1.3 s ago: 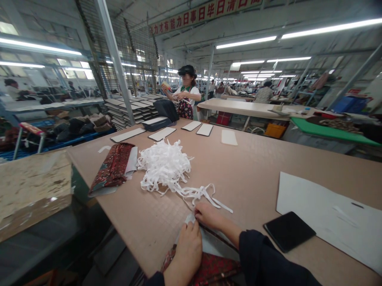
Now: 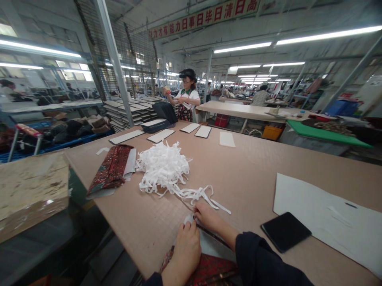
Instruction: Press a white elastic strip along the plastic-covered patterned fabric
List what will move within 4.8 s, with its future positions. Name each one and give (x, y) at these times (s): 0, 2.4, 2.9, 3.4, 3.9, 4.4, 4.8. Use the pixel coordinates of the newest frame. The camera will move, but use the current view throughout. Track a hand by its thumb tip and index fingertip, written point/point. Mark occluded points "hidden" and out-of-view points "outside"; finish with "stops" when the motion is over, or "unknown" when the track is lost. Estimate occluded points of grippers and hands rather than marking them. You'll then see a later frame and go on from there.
white elastic strip: (209, 201) (218, 209) (226, 220) (238, 237) (237, 234) (253, 246) (234, 246)
patterned fabric with plastic backing: (209, 261) (236, 267) stops
left hand: (198, 240)/(200, 231) (198, 205)/(199, 197) unknown

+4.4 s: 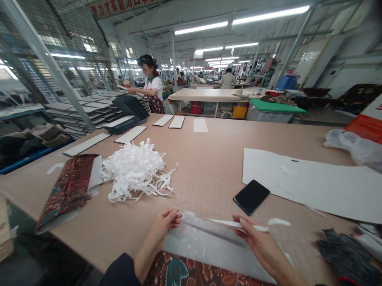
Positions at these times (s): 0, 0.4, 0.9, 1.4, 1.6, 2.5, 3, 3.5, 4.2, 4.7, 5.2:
white elastic strip: (226, 223) (212, 228) (210, 227) (210, 227) (210, 228) (217, 227) (218, 226) (211, 223) (222, 230) (219, 227) (217, 225)
patterned fabric with plastic backing: (206, 261) (206, 261) (206, 261) (206, 261) (206, 261) (206, 261) (206, 261) (206, 261) (206, 261) (206, 261) (265, 266)
left hand: (179, 211)/(178, 211) (174, 217)/(175, 218) (171, 218)/(172, 221) (171, 218)/(172, 220) (171, 218)/(174, 216) (193, 229)/(200, 222) (214, 237)/(220, 232) (221, 240)/(234, 231) (226, 246)/(231, 232) (175, 221)/(182, 219) (260, 240)/(260, 235)
right hand: (241, 220)/(236, 217) (241, 238)/(235, 234) (240, 242)/(233, 238) (238, 241)/(232, 239) (239, 241)/(234, 238) (242, 242)/(234, 237) (270, 243)/(267, 244) (278, 245)/(276, 243) (258, 256)/(242, 241) (286, 259)/(271, 250) (291, 258)/(286, 258)

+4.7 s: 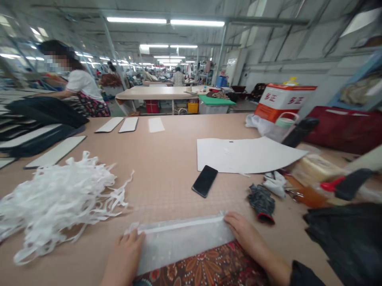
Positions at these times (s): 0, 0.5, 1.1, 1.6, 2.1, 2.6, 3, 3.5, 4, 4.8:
white elastic strip: (182, 225) (180, 224) (178, 222) (178, 222) (178, 223) (177, 222) (175, 222) (173, 224) (160, 228) (145, 231)
patterned fabric with plastic backing: (188, 257) (211, 247) (225, 242) (228, 243) (227, 243) (228, 242) (219, 242) (210, 245) (198, 250) (192, 256)
left hand: (132, 244)/(144, 236) (214, 220)/(214, 216) (221, 216)/(223, 218) (220, 220)/(225, 215) (221, 221)/(225, 214) (221, 221)/(225, 214) (214, 215)/(217, 217) (205, 222)/(207, 222) (193, 220)/(195, 222) (181, 226)/(181, 229)
right hand: (233, 226)/(224, 223) (236, 223)/(233, 224) (232, 215)/(227, 210) (229, 211)/(228, 213) (227, 210)/(226, 210) (227, 207)/(224, 206) (228, 214)/(220, 214) (225, 225)/(218, 221) (214, 222)/(209, 224) (195, 226)/(191, 228)

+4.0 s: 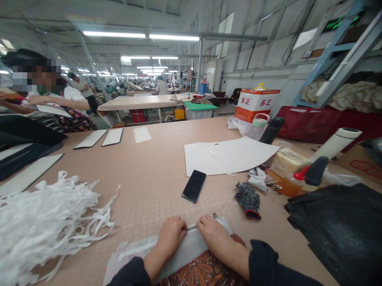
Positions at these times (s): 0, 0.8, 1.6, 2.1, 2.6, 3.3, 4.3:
white elastic strip: (149, 246) (132, 253) hidden hidden hidden hidden hidden
patterned fabric with plastic backing: (186, 261) (183, 266) (170, 279) outside outside outside outside
left hand: (184, 230)/(186, 232) (171, 240)/(172, 242) (150, 257)/(151, 254) (139, 265)/(141, 258) (119, 275)/(123, 271) (115, 278)/(123, 266) (109, 274)/(109, 260)
right hand: (204, 229)/(201, 231) (186, 237)/(183, 239) (174, 250)/(169, 250) (159, 260)/(156, 259) (133, 260)/(130, 266) (125, 279)/(120, 275) (128, 257)/(118, 257)

